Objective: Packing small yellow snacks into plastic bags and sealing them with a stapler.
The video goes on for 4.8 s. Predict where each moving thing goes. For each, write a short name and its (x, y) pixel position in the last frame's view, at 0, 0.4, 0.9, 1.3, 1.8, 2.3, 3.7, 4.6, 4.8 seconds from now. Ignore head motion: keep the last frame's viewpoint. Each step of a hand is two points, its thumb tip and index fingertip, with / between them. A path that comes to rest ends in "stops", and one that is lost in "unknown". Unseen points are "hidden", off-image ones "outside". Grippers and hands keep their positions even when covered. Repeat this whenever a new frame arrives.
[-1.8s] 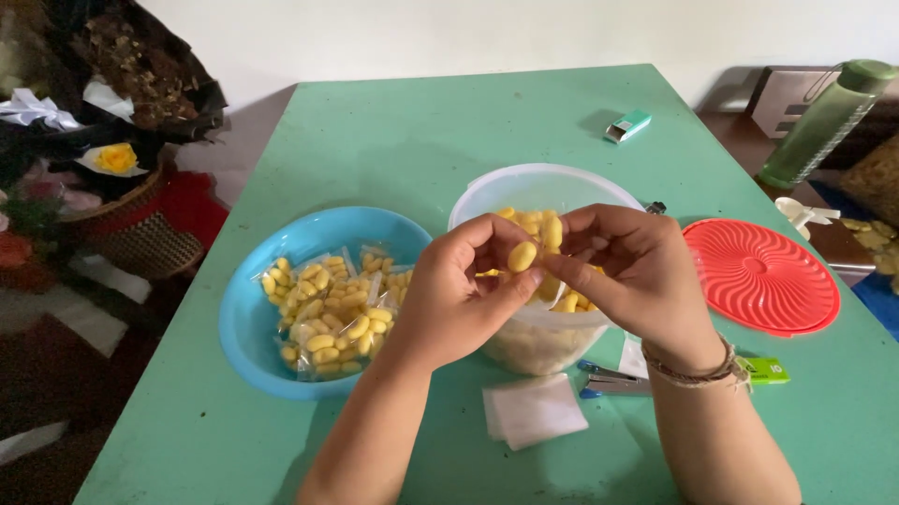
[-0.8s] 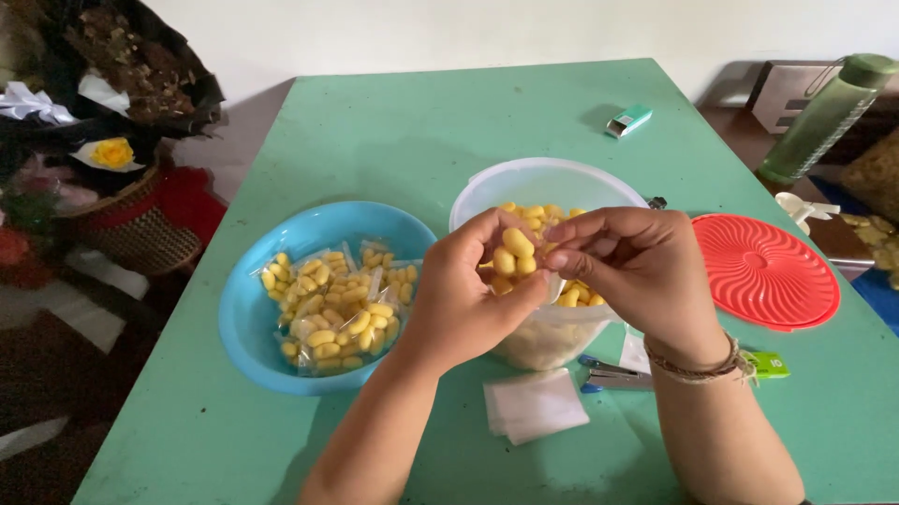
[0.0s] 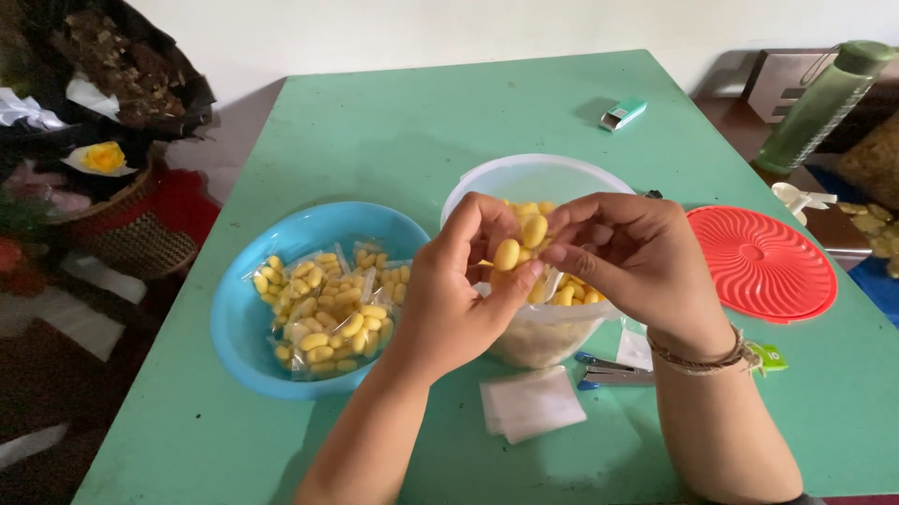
small clear bag of yellow snacks: (520, 250) (520, 272) (527, 278) (526, 275) (526, 272) (529, 272) (534, 280) (556, 306) (564, 310)
left hand: (536, 259)/(512, 239) (547, 278)/(528, 256) (563, 284)/(538, 258) (562, 282)/(534, 254) (553, 277)/(535, 261) (545, 269)/(534, 263) (519, 244)/(514, 238) (517, 251)/(526, 250) (512, 247)/(529, 252)
right hand: (541, 260)/(545, 237) (543, 250)/(539, 242) (548, 271)/(547, 261) (555, 266)/(539, 227) (559, 248)/(558, 250) (562, 250)/(553, 233) (563, 236)/(565, 226) (585, 247)/(586, 245) (588, 245)/(586, 245)

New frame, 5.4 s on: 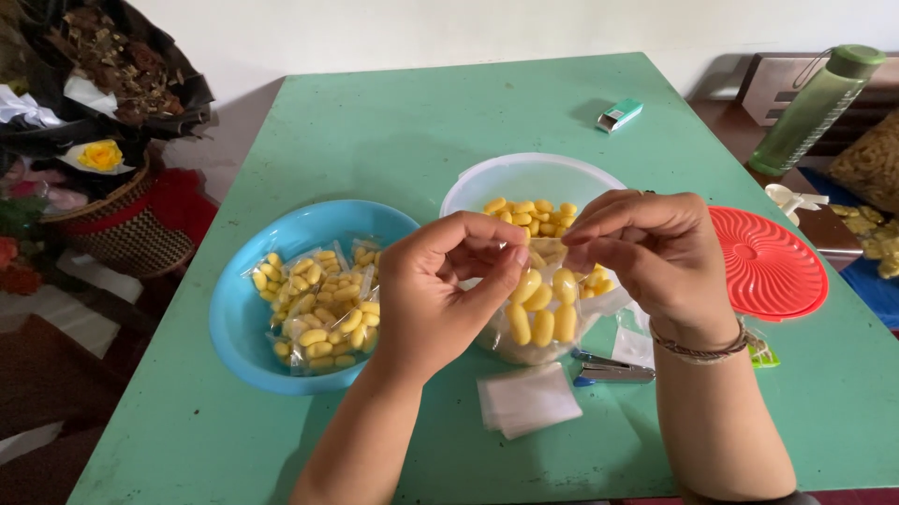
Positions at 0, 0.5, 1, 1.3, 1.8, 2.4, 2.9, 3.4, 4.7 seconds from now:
small clear bag of yellow snacks: (542, 299) (533, 290) (545, 302) (548, 305) (544, 289) (531, 289) (529, 277) (525, 271) (526, 269)
left hand: (522, 254)/(519, 247) (514, 254)/(518, 240) (518, 257)/(525, 254) (525, 260)/(527, 264) (527, 264)/(532, 276) (512, 267)/(513, 274) (511, 250)/(511, 258) (509, 241)/(504, 245) (512, 230)/(512, 237)
right hand: (589, 246)/(571, 241) (570, 246)/(568, 234) (576, 257)/(579, 249) (578, 263)/(591, 265) (564, 258)/(561, 250) (549, 253)/(556, 258) (552, 249)/(555, 245) (556, 243)/(564, 246) (575, 275)/(562, 256)

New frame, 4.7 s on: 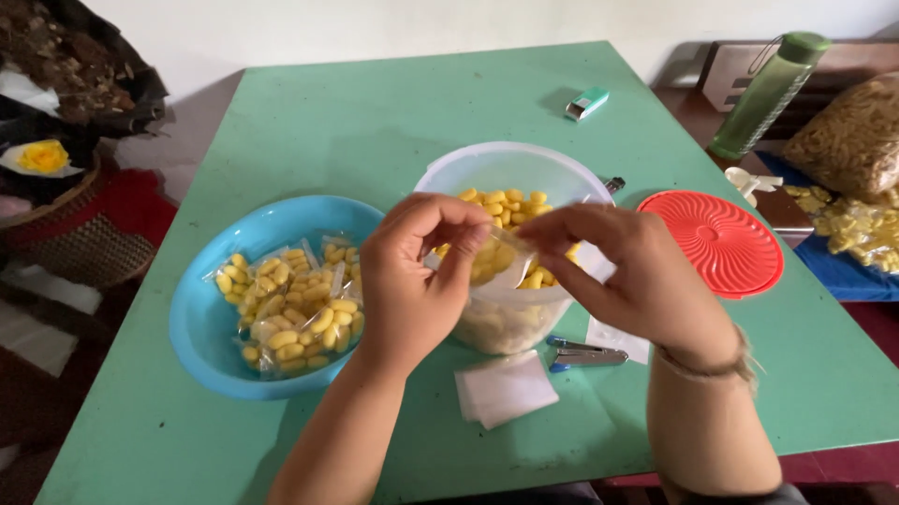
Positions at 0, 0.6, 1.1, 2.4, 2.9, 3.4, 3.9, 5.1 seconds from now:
small clear bag of yellow snacks: (494, 260) (493, 284) (499, 310) (517, 334) (519, 332) (514, 297) (528, 268) (507, 298)
blue and silver stapler: (587, 355) (587, 355) (575, 370) hidden hidden (556, 305) (611, 273) hidden
left hand: (478, 220)/(478, 228) (493, 249)/(481, 232) (511, 275)/(491, 272) (539, 316)/(544, 312) (542, 309)/(544, 303) (555, 340)/(537, 232) (580, 305)/(537, 229) (540, 347)/(529, 258)
right hand: (543, 264)/(530, 245) (586, 386)/(583, 348) (575, 377)/(587, 357) (563, 371)/(550, 323) (554, 361)/(538, 307) (572, 312)/(576, 280) (587, 280)/(592, 257) (565, 355)/(554, 310)

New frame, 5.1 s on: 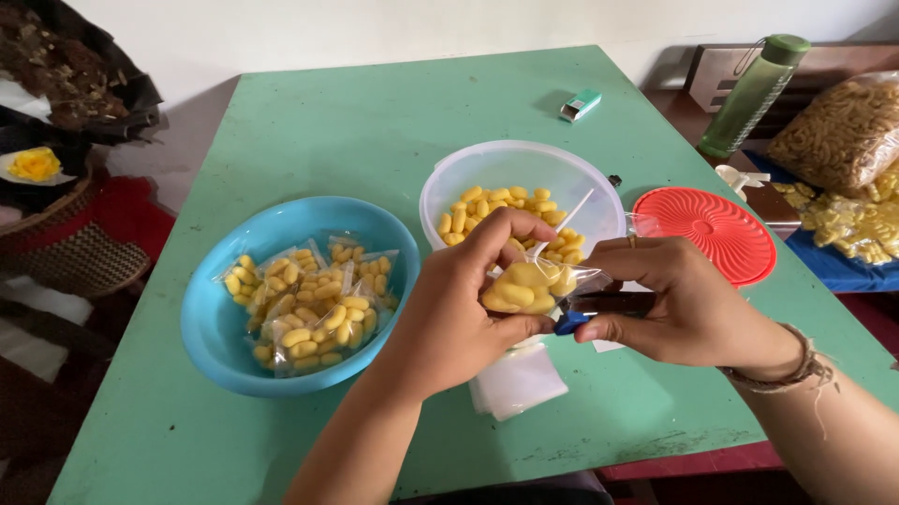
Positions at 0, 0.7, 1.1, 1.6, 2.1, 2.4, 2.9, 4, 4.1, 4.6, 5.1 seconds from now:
small clear bag of yellow snacks: (525, 288) (486, 247) (449, 238) (343, 297) (320, 330) stops
blue and silver stapler: (604, 309) (570, 300) (588, 356) (580, 353) (583, 358) (587, 359) (588, 360) (596, 359) stops
small empty clear plastic bag: hidden hidden hidden hidden hidden (515, 382) (515, 384) (525, 392) (525, 396) (529, 366) (454, 301)
white plastic spoon: (567, 219) (567, 219) (567, 219) (567, 219) (567, 219) (567, 219) (567, 219) (567, 219) (567, 219) (567, 219) (540, 249)
left hand: (559, 334)/(548, 247) (510, 274)/(500, 239) (429, 227)/(446, 215) (329, 272)/(338, 285) (479, 393)/(476, 370) (474, 416)/(479, 405) (481, 405)/(475, 398) (520, 424)/(502, 376) (525, 430)/(510, 379) (508, 402)/(510, 370) (464, 300)/(458, 271)
right hand: (583, 340)/(569, 299) (560, 340)/(553, 285) (569, 382)/(566, 338) (568, 372)/(565, 332) (568, 377)/(568, 338) (570, 378)/(569, 341) (571, 380)/(570, 342) (551, 394)/(555, 399) (544, 412)/(551, 413) (560, 381)/(576, 355) (550, 243)/(538, 235)

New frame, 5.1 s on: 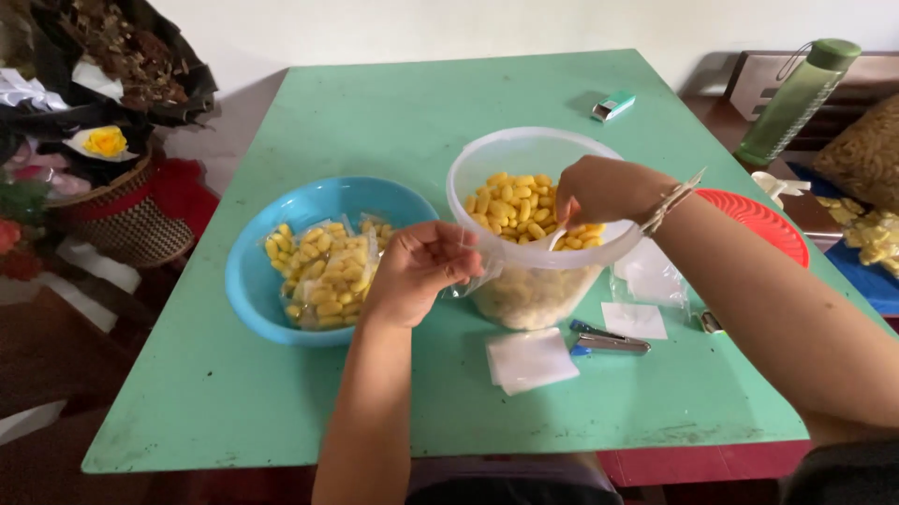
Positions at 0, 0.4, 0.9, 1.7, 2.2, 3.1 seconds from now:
small empty clear plastic bag: (471, 269) (462, 257) (459, 258) (455, 201) (493, 178) (499, 178)
white plastic spoon: (559, 233) (555, 194) (547, 232) (556, 184) (604, 125) (579, 135)
spoonful of yellow snacks: hidden hidden hidden (522, 197) (566, 132) (544, 147)
left hand: (480, 266)/(476, 239) (464, 250)/(458, 231) (464, 251)/(457, 233) (454, 194)/(441, 176) (490, 161)/(490, 135) (494, 174)/(499, 139)
right hand: (569, 227)/(558, 219) (581, 172)/(588, 171) (564, 216)/(546, 225) (576, 179)/(561, 172) (642, 112)/(626, 107) (610, 121)/(588, 119)

